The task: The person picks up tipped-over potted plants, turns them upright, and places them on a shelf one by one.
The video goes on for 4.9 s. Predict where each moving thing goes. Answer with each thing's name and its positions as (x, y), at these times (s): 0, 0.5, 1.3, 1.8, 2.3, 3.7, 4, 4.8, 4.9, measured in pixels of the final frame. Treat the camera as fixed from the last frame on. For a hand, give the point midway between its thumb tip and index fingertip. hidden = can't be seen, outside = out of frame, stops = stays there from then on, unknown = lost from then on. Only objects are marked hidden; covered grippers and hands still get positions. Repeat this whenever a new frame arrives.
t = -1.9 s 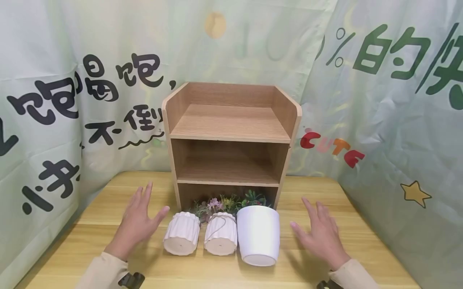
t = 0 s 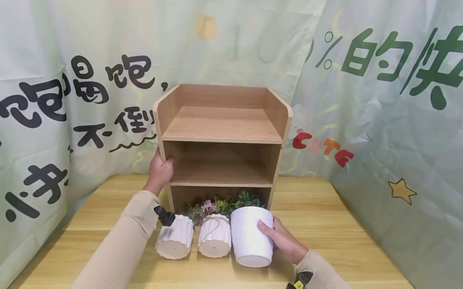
large white pot with orange flowers: (252, 232) (253, 232) (256, 235) (258, 238) (259, 240) (258, 238) (258, 236) (259, 226) (259, 223)
right hand: (268, 220) (269, 221) (273, 224) (275, 226) (277, 228) (277, 223) (277, 223) (280, 211) (280, 209)

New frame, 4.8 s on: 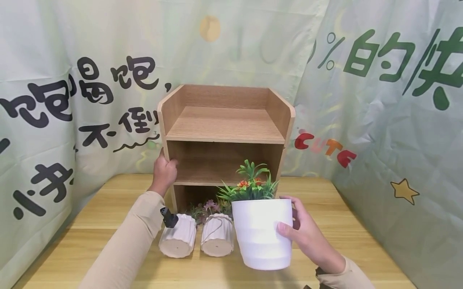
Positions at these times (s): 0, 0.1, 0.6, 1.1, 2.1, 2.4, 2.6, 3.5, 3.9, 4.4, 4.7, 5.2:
large white pot with orange flowers: (262, 225) (262, 222) (264, 212) (264, 202) (268, 182) (268, 175) (269, 171) (272, 149) (273, 136) (272, 121) (271, 117) (269, 111)
right hand: (282, 210) (282, 209) (286, 200) (286, 190) (291, 171) (291, 165) (291, 161) (296, 141) (296, 129) (295, 115) (292, 112) (290, 106)

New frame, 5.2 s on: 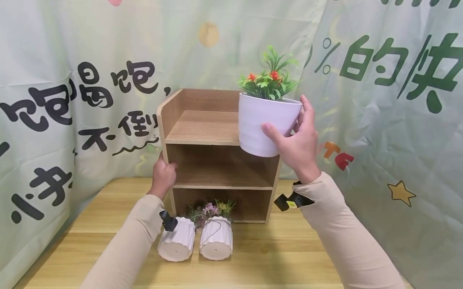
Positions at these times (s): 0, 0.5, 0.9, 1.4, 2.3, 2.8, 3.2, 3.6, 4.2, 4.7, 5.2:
large white pot with orange flowers: (266, 114) (264, 110) (262, 109) (261, 106) stops
right hand: (287, 109) (282, 108) (277, 107) (272, 106) (261, 111) (256, 114) (258, 122) (258, 133) (258, 157) (250, 177) (245, 191)

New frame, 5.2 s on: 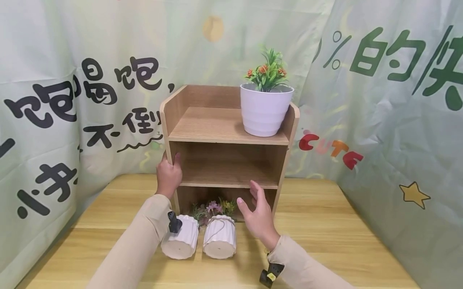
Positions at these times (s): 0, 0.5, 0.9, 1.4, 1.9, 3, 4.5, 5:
right hand: (249, 190) (244, 203) (243, 213) (238, 224) unknown

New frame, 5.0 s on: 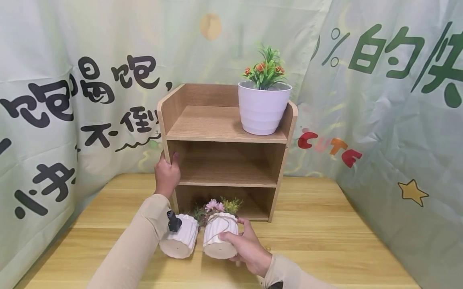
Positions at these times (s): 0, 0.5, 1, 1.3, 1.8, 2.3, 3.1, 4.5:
small ribbed white pot with twine and pink and yellow flowers: (221, 232) (220, 233) (220, 230) (221, 227) (221, 224) (221, 217) (220, 215) (221, 201)
right hand: (232, 229) (231, 229) (231, 227) (233, 225) (233, 223) (234, 216) (234, 215) (238, 203)

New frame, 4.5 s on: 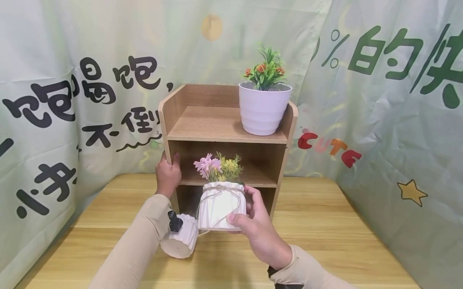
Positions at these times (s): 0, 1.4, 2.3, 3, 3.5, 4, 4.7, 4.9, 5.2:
small ribbed white pot with twine and pink and yellow flowers: (222, 201) (224, 182) (228, 159) (227, 142) (222, 133) (220, 124) (220, 121) stops
right hand: (239, 203) (242, 184) (246, 162) (242, 145) (235, 138) (230, 129) (229, 125) (228, 124) (225, 121)

